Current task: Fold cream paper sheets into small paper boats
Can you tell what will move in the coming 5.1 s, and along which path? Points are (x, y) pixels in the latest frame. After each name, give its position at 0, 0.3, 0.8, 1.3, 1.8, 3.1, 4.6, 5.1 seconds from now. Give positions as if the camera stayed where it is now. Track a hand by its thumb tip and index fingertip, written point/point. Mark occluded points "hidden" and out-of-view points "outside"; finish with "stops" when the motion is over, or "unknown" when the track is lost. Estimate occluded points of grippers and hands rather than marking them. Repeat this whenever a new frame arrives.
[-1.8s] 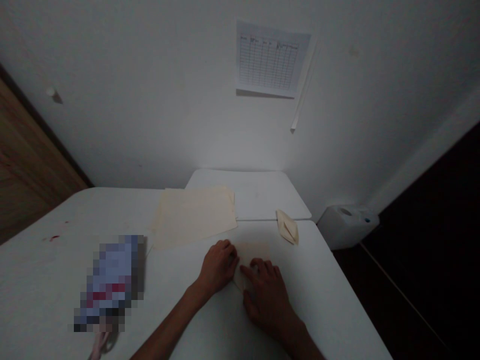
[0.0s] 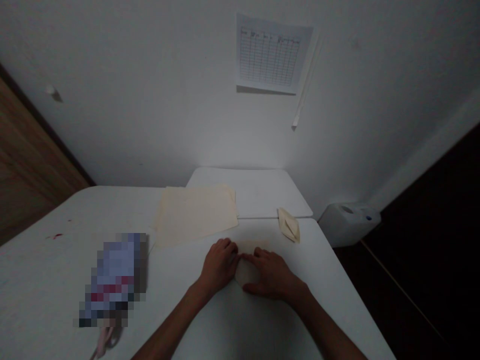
left hand: (237, 256)/(237, 256) (237, 256)/(237, 255) (231, 296)/(246, 290) (228, 294)/(243, 287) (213, 270)/(221, 261) (227, 290)/(239, 283) (217, 275)/(227, 269) (229, 270)/(227, 274)
right hand: (247, 293)/(241, 257) (247, 292)/(242, 257) (245, 291)/(243, 256) (245, 291)/(243, 256) (246, 293)/(243, 256) (245, 292)/(243, 256) (237, 291)/(230, 281) (249, 303)/(241, 295)

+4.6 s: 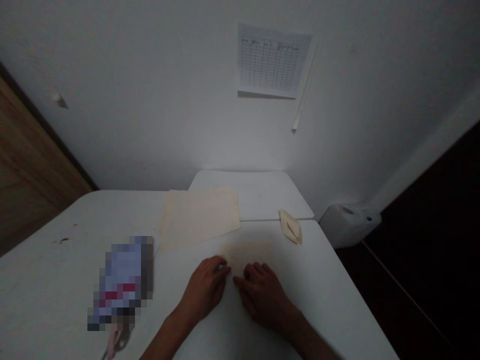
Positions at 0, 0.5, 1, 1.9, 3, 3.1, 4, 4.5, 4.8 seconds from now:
left hand: (222, 277)/(232, 271) (234, 272)/(231, 276) (235, 274)/(247, 268) (248, 296)/(250, 275) (246, 294)/(246, 279) (246, 295)/(246, 279) (242, 286)/(248, 275) (236, 279)/(240, 288) (235, 284)/(241, 289)
right hand: (242, 292)/(235, 283) (254, 304)/(246, 296) (260, 302)/(252, 299) (269, 267)/(271, 252) (276, 293)/(259, 282) (273, 293)/(256, 288) (256, 280)/(250, 281) (252, 268)/(250, 260) (248, 264)/(246, 254)

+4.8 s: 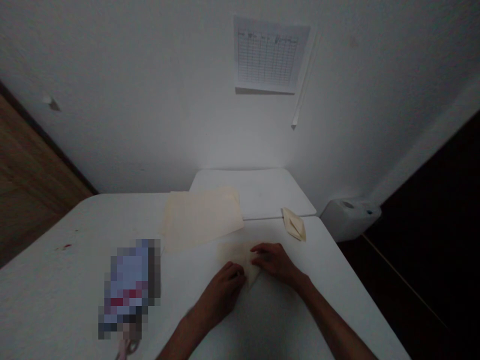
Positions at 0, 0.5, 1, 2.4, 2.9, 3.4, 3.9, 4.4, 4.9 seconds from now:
right hand: (253, 262)/(251, 252) (250, 260)/(247, 249) (251, 260)/(248, 247) (254, 257)/(250, 245) (254, 257)/(250, 245) (264, 272)/(255, 270) (264, 287)/(249, 284) (263, 282)/(253, 278) (276, 260)/(267, 254)

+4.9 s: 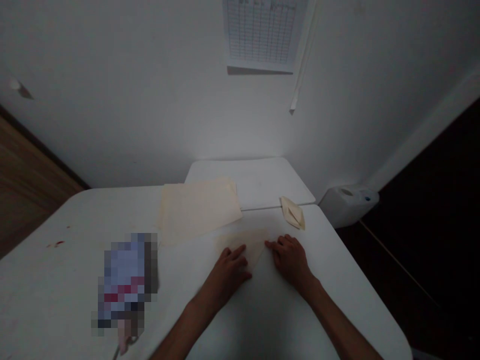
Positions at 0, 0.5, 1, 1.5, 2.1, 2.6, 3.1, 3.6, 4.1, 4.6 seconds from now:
left hand: (246, 276)/(246, 271) (245, 270)/(247, 273) (246, 271)/(247, 274) (245, 270)/(246, 274) (245, 274)/(248, 263) (228, 275)/(235, 260) (219, 270)/(219, 256) (236, 268)/(243, 260) (238, 247)/(238, 245) (237, 247)/(239, 237)
right hand: (274, 249)/(265, 244) (263, 259)/(252, 249) (270, 253)/(264, 239) (268, 249)/(267, 241) (251, 267)/(255, 251) (249, 272)/(255, 250) (249, 273)/(255, 250) (249, 274)/(255, 250) (255, 263)/(255, 250) (256, 248)/(254, 238)

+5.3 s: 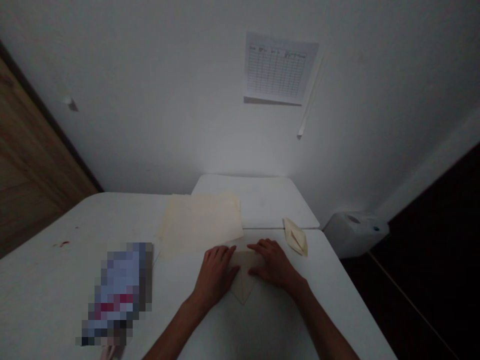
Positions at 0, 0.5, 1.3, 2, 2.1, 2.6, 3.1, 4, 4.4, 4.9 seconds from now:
left hand: (235, 267)/(236, 250) (233, 266)/(230, 263) (221, 274)/(232, 270) (236, 278)/(243, 274) (234, 278)/(242, 276) (230, 281)/(240, 276) (230, 282)/(239, 278) (232, 282)/(239, 280) (229, 281)/(239, 276) (230, 281)/(240, 276)
right hand: (251, 273)/(247, 248) (251, 270)/(251, 258) (257, 268)/(251, 268) (247, 272)/(242, 272) (248, 272)/(242, 273) (248, 277)/(244, 277) (248, 276)/(239, 271) (249, 276)/(238, 267) (260, 277)/(250, 264) (274, 274)/(266, 261)

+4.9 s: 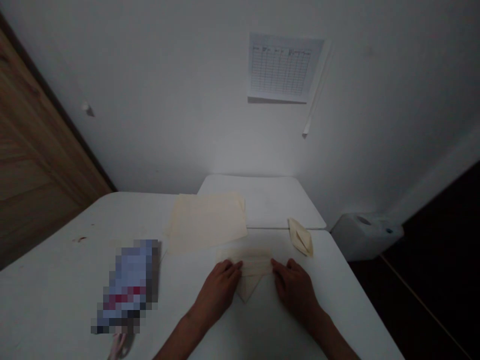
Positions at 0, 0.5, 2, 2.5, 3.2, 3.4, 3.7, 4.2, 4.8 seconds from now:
left hand: (234, 279)/(244, 274) (233, 280)/(242, 275) (240, 273)/(243, 266) (230, 274)/(230, 264) (215, 276)/(215, 266) (210, 276)/(213, 268) (238, 297)/(246, 272) (231, 300)/(234, 271) (219, 298)/(221, 271)
right hand: (279, 274)/(271, 261) (256, 269)/(252, 269) (248, 273)/(245, 266) (249, 273)/(247, 266) (250, 272)/(248, 266) (250, 272)/(248, 266) (250, 272)/(245, 265) (267, 271)/(260, 263) (281, 267)/(277, 259)

